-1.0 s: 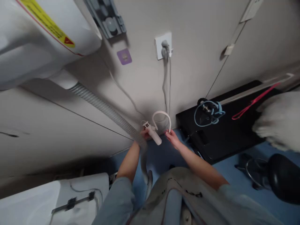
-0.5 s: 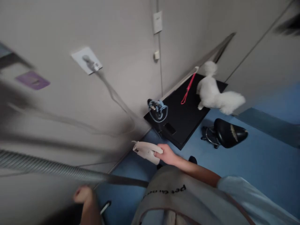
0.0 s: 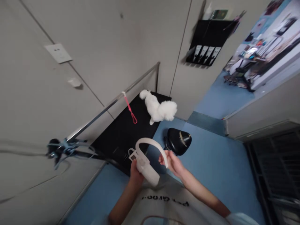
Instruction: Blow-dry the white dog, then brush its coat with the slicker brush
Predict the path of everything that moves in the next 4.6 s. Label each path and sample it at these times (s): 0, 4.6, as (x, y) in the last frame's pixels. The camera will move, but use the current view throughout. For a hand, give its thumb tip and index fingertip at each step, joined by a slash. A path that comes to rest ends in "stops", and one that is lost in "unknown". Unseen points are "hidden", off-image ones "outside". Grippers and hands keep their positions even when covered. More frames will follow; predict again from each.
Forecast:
white fluffy dog: (157, 109) (165, 102)
right hand: (166, 157)/(159, 159) (176, 115)/(175, 116)

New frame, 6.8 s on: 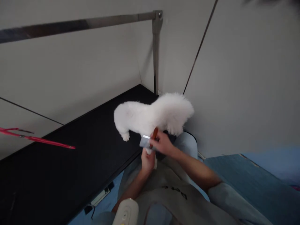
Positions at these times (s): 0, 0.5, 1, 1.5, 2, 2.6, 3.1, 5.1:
white fluffy dog: hidden (153, 117) (149, 114) (149, 112) (149, 112) (148, 114) (147, 115) hidden
slicker brush with wooden handle: (149, 141) (151, 142) (157, 133) (167, 120) (162, 121) (157, 126) (154, 130) (148, 147)
right hand: (153, 138)/(155, 137) (160, 136)/(160, 135) (163, 128)/(163, 128) (164, 122)/(162, 123) (160, 124)/(159, 126) (155, 130)/(155, 131) (152, 133)/(153, 133) (151, 139)/(153, 139)

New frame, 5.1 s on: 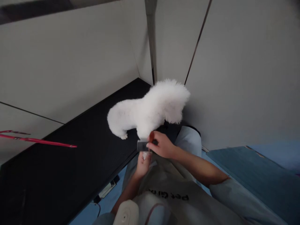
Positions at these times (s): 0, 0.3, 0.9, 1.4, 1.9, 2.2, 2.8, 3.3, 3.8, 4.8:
white fluffy dog: hidden (149, 109) (148, 111) (147, 109) (146, 110) (147, 109) (146, 108) (141, 110) (143, 102) (74, 70)
slicker brush with wooden handle: (147, 144) (149, 141) (150, 135) (145, 141) (153, 127) (152, 132) (150, 138) (161, 151) (155, 147) (107, 99)
right hand: (150, 135)/(152, 135) (153, 133)/(154, 132) (153, 132)/(154, 131) (148, 133)/(149, 131) (152, 132)/(153, 131) (153, 134)/(153, 132) (156, 130)/(155, 129) (149, 136)/(152, 140) (144, 137)/(147, 142) (128, 115)/(120, 109)

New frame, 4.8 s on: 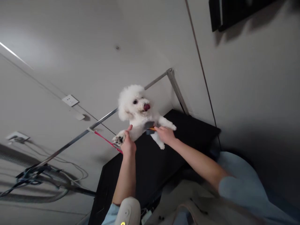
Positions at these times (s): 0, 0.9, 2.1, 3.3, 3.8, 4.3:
white fluffy dog: (140, 117) (146, 119) (143, 112) (147, 116) (142, 111) (139, 119)
slicker brush with wooden handle: (150, 128) (139, 143) (155, 143) (151, 102) (157, 113) (161, 140)
left hand: (126, 130)/(132, 128) (129, 143)/(132, 140) (104, 89)/(107, 105) (144, 111)/(140, 111) (122, 105)/(118, 104) (99, 113)/(96, 117)
right hand: (161, 138)/(157, 134) (150, 136)/(150, 138) (158, 144)/(157, 147) (146, 108)/(146, 111) (155, 124)/(157, 129) (162, 145)/(161, 149)

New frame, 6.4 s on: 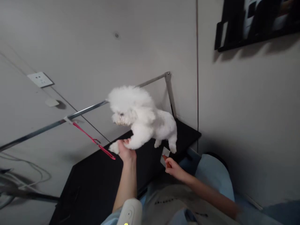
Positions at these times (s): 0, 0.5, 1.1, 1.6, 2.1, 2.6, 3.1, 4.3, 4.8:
white fluffy dog: (144, 120) (144, 133) (144, 144) (140, 143) (138, 143) (135, 140) (134, 139) (134, 141) (137, 142)
slicker brush with wooden handle: (165, 159) (148, 146) (142, 151) (139, 163) (137, 160) (138, 148) (133, 153) (140, 149) (139, 155)
right hand: (164, 172)/(164, 168) (146, 148)/(147, 149) (142, 158)/(142, 157) (143, 157)/(143, 156) (138, 158)/(139, 157) (137, 152)/(139, 152) (131, 154)/(135, 153) (140, 154)/(142, 154) (141, 156)/(143, 157)

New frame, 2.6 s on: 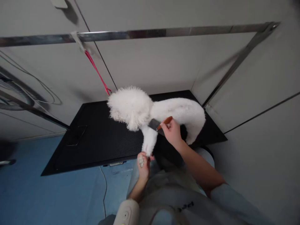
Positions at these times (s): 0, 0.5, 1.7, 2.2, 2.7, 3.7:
slicker brush with wooden handle: (158, 126) (153, 131) (162, 129) (157, 135) (152, 146) (155, 151)
left hand: (145, 155)/(144, 155) (154, 160)/(155, 159) (136, 156)/(134, 167) (134, 160)/(131, 172) unknown
right hand: (155, 130)/(157, 130) (150, 130)/(155, 131) (161, 136)/(161, 136) (160, 138)/(161, 138) (156, 138)/(158, 137) (159, 143)/(162, 143)

